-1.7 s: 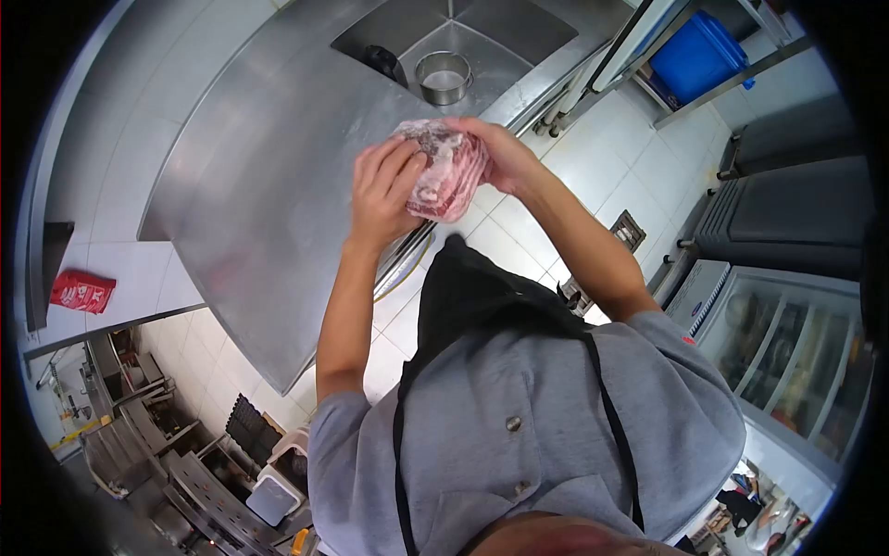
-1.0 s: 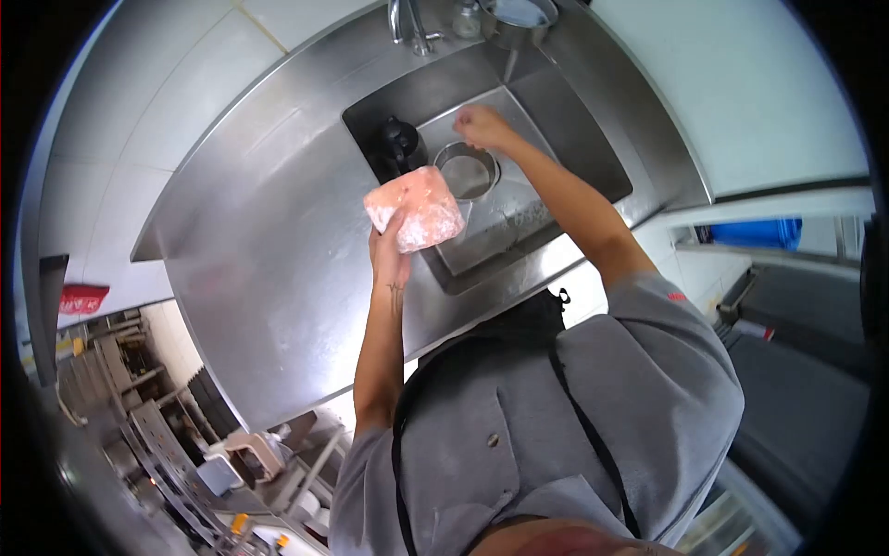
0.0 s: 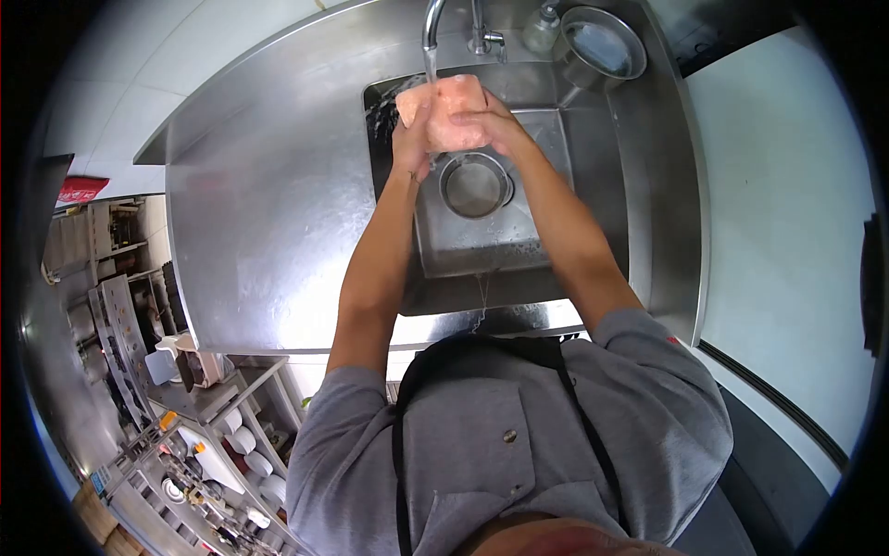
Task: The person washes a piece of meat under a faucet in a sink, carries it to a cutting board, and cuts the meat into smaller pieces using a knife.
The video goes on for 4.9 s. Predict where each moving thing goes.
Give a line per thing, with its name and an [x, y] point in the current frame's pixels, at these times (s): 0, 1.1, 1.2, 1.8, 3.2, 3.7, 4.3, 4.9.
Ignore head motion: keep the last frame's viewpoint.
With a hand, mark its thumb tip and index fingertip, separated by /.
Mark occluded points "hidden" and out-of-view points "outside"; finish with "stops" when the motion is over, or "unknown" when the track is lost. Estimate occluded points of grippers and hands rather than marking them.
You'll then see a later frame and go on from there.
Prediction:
slab of raw pork belly: [443, 113] [432, 121] [429, 126] [438, 102] [453, 113] [429, 130] [437, 116] [438, 113]
left hand: [423, 97]/[427, 95] [419, 99]/[454, 99] [423, 106]/[459, 111] [413, 86]/[417, 87] [422, 91]/[431, 97] [417, 100]/[438, 98] [391, 97]/[423, 88] [394, 92]/[417, 85]
right hand: [451, 115]/[453, 86] [419, 79]/[423, 69] [418, 80]/[421, 80] [444, 67]/[457, 76] [462, 83]/[470, 93] [445, 136]/[432, 111] [448, 96]/[453, 92] [459, 85]/[457, 87]

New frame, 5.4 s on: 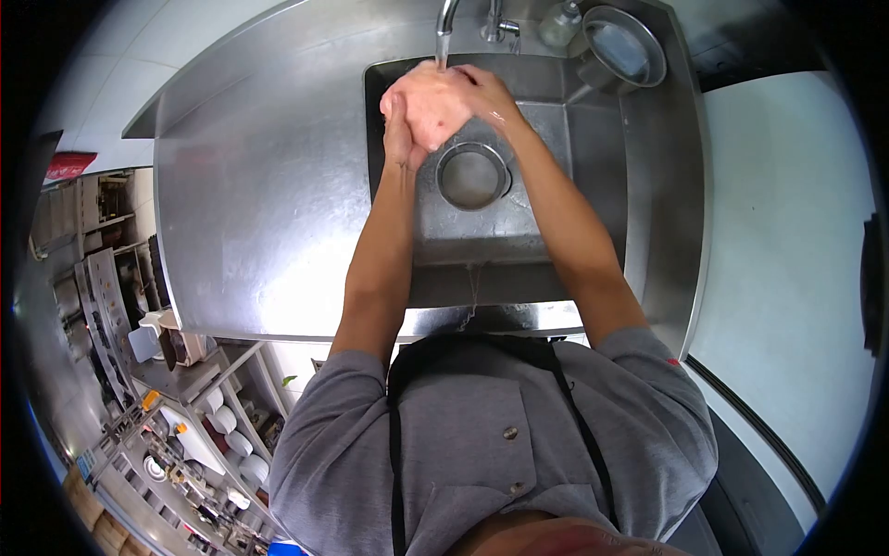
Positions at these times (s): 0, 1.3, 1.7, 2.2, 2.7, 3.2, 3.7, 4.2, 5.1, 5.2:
slab of raw pork belly: [431, 104] [423, 195] [421, 251] [306, 384] [247, 424] [277, 492] [208, 459] [199, 450] [194, 442] [194, 442]
chrome faucet handle: [508, 28] [507, 29] [568, 28] [568, 28] [568, 28] hidden hidden hidden hidden hidden
left hand: [396, 90]/[417, 80] [419, 180]/[404, 163] [409, 250]/[395, 234] [298, 392]/[278, 370] [240, 435]/[237, 422] [273, 503]/[269, 490] [202, 466]/[203, 460] [206, 452]/[193, 449] [200, 442]/[190, 448] [200, 442]/[190, 448]
right hand: [448, 69]/[446, 68] [493, 33]/[500, 32] [519, 33]/[524, 28] [482, 154]/[480, 140] [270, 327]/[259, 322] [210, 421]/[205, 418] [187, 426]/[177, 425] [185, 426]/[180, 420] [194, 442]/[190, 439] [194, 442]/[190, 439]

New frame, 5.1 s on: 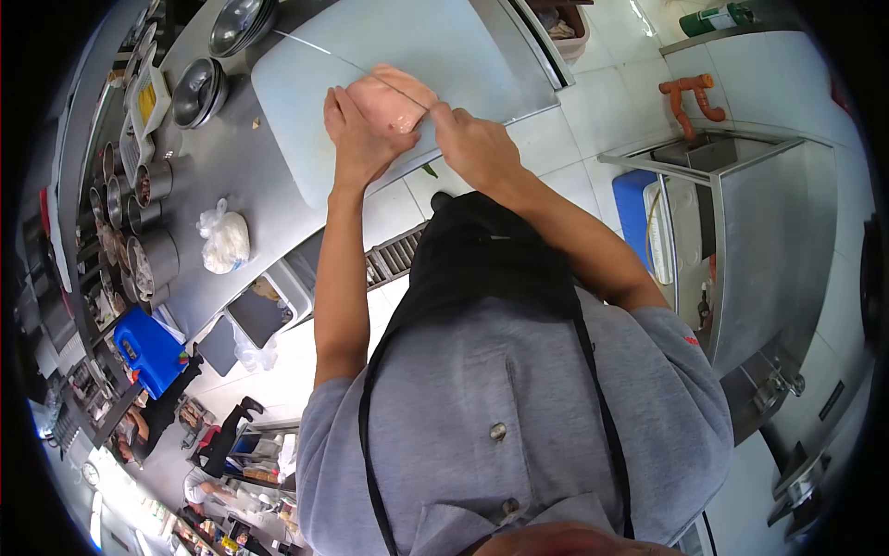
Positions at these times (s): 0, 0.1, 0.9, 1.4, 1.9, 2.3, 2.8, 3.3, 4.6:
long knife with a yellow-orange handle: [417, 103] [415, 106] [428, 109] [436, 115] [429, 102] [443, 111] [396, 88] [387, 83] [406, 97]
left hand: [416, 131]/[338, 87] [415, 130]/[339, 86] [402, 136]/[351, 85] [395, 132]/[344, 87] [394, 130]/[341, 87] [394, 126]/[342, 84] stops
right hand: [444, 129]/[440, 107] [442, 127]/[438, 108] [455, 133]/[455, 121] [475, 142]/[471, 129] [461, 130]/[470, 119] [483, 127]/[485, 111] [439, 96]/[430, 80] [421, 81]/[419, 67] [457, 107]/[449, 88]

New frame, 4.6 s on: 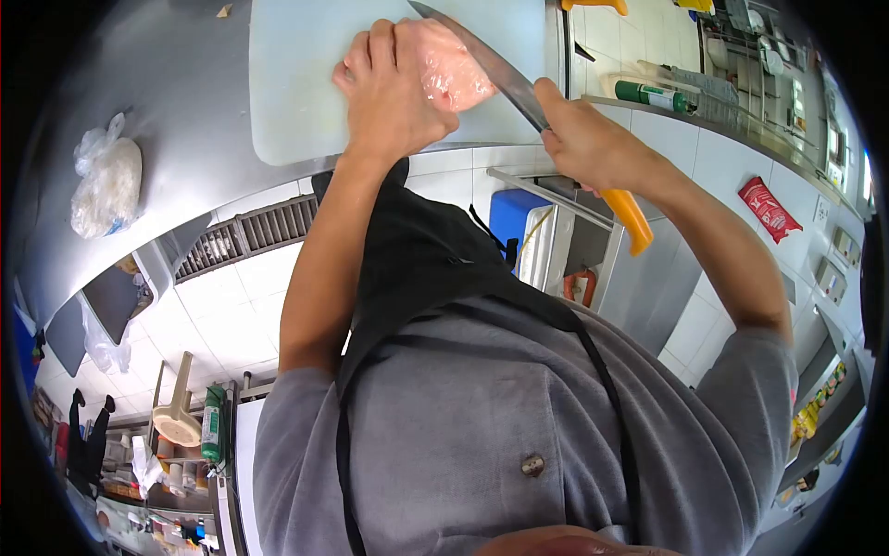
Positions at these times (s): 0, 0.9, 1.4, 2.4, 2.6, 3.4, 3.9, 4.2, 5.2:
slab of raw pork belly: [435, 67] [432, 65] [432, 62] [448, 68] [451, 54] [461, 40] [478, 52] stops
long knife with a yellow-orange handle: [528, 101] [486, 68] [532, 107] [529, 52] [503, 27] [490, 40] [555, 101] [497, 90] [524, 123]
left hand: [433, 97]/[416, 26] [433, 100]/[416, 27] [427, 95]/[411, 18] [470, 76]/[417, 45] [463, 73]/[421, 20] [446, 64]/[423, 25] [462, 78]/[440, 37] [463, 78]/[439, 36] [462, 82]/[431, 38]
right hand: [557, 140]/[553, 115] [518, 109]/[512, 88] [560, 138]/[553, 110] [566, 86]/[545, 54] [538, 66]/[519, 32] [510, 65]/[502, 45] [580, 123]/[566, 102] [505, 116]/[507, 87] [541, 145]/[538, 118]

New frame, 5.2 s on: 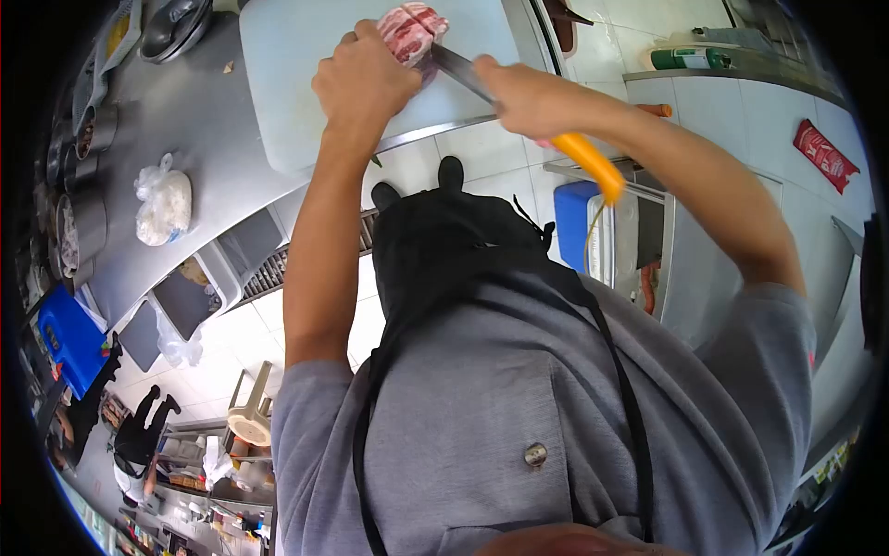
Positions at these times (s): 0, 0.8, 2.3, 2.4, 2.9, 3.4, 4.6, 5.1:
slab of raw pork belly: [410, 38] [408, 36] [358, 62] [352, 57] [351, 50] [352, 58] [358, 49] [361, 47]
long knife with a yellow-orange handle: [481, 85] [489, 95] [487, 95] [486, 80] [445, 84] [428, 86] [375, 41] [403, 43]
left hand: [407, 68]/[369, 42] [414, 67]/[366, 41] [358, 84]/[333, 54] [349, 81]/[319, 55] [356, 73]/[320, 50] [357, 79]/[320, 52] [358, 71]/[327, 45] [355, 71]/[330, 41]
right hand: [504, 100]/[495, 77] [530, 123]/[509, 89] [514, 124]/[515, 102] [514, 113]/[516, 91] [492, 114]/[481, 85] [484, 142]/[470, 108] [403, 59]/[392, 37] [415, 41]/[420, 26]

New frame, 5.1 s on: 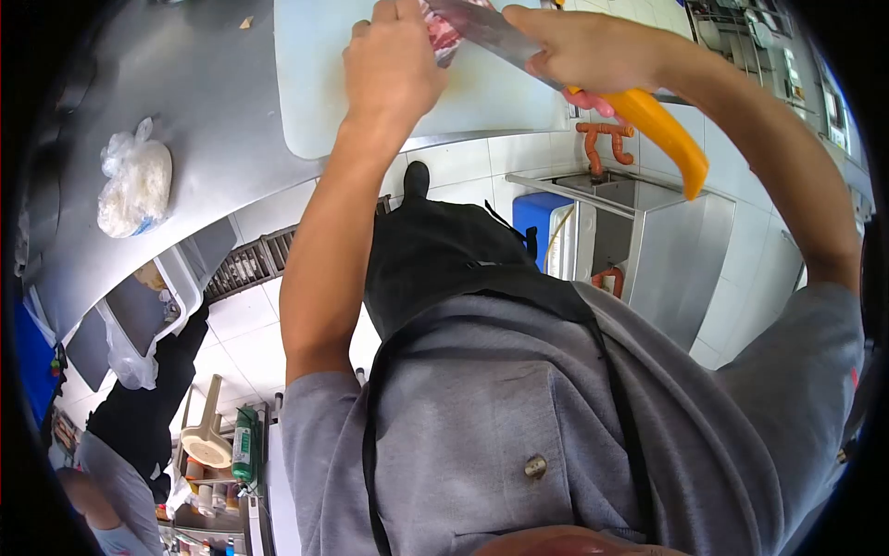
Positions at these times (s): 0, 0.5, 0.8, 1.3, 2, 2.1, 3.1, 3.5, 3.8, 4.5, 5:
slab of raw pork belly: [439, 35] [432, 35] [433, 36] [435, 28] [432, 37] [432, 35] [426, 30] [411, 21] [407, 23] [417, 25] [405, 22]
long knife with a yellow-orange handle: [520, 50] [454, 26] [553, 81] [473, 66] [553, 94] [511, 78] [492, 78] [433, 62] [469, 74] [470, 71] [458, 75]
left hand: [422, 58]/[406, 17] [426, 58]/[405, 19] [424, 58]/[399, 22] [434, 55]/[409, 18] [430, 64]/[394, 24] [429, 61]/[397, 23] [430, 62]/[392, 21] [416, 55]/[382, 13] [410, 53]/[369, 12] [418, 48]/[377, 12] [411, 48]/[370, 9]
right hand: [550, 57]/[529, 38] [465, 71]/[465, 39] [596, 109]/[564, 75] [490, 81]/[477, 53] [591, 100]/[569, 79] [546, 99]/[513, 68] [543, 101]/[509, 73] [459, 103]/[451, 69] [490, 94]/[482, 68] [491, 85]/[494, 77] [477, 88]/[485, 81]

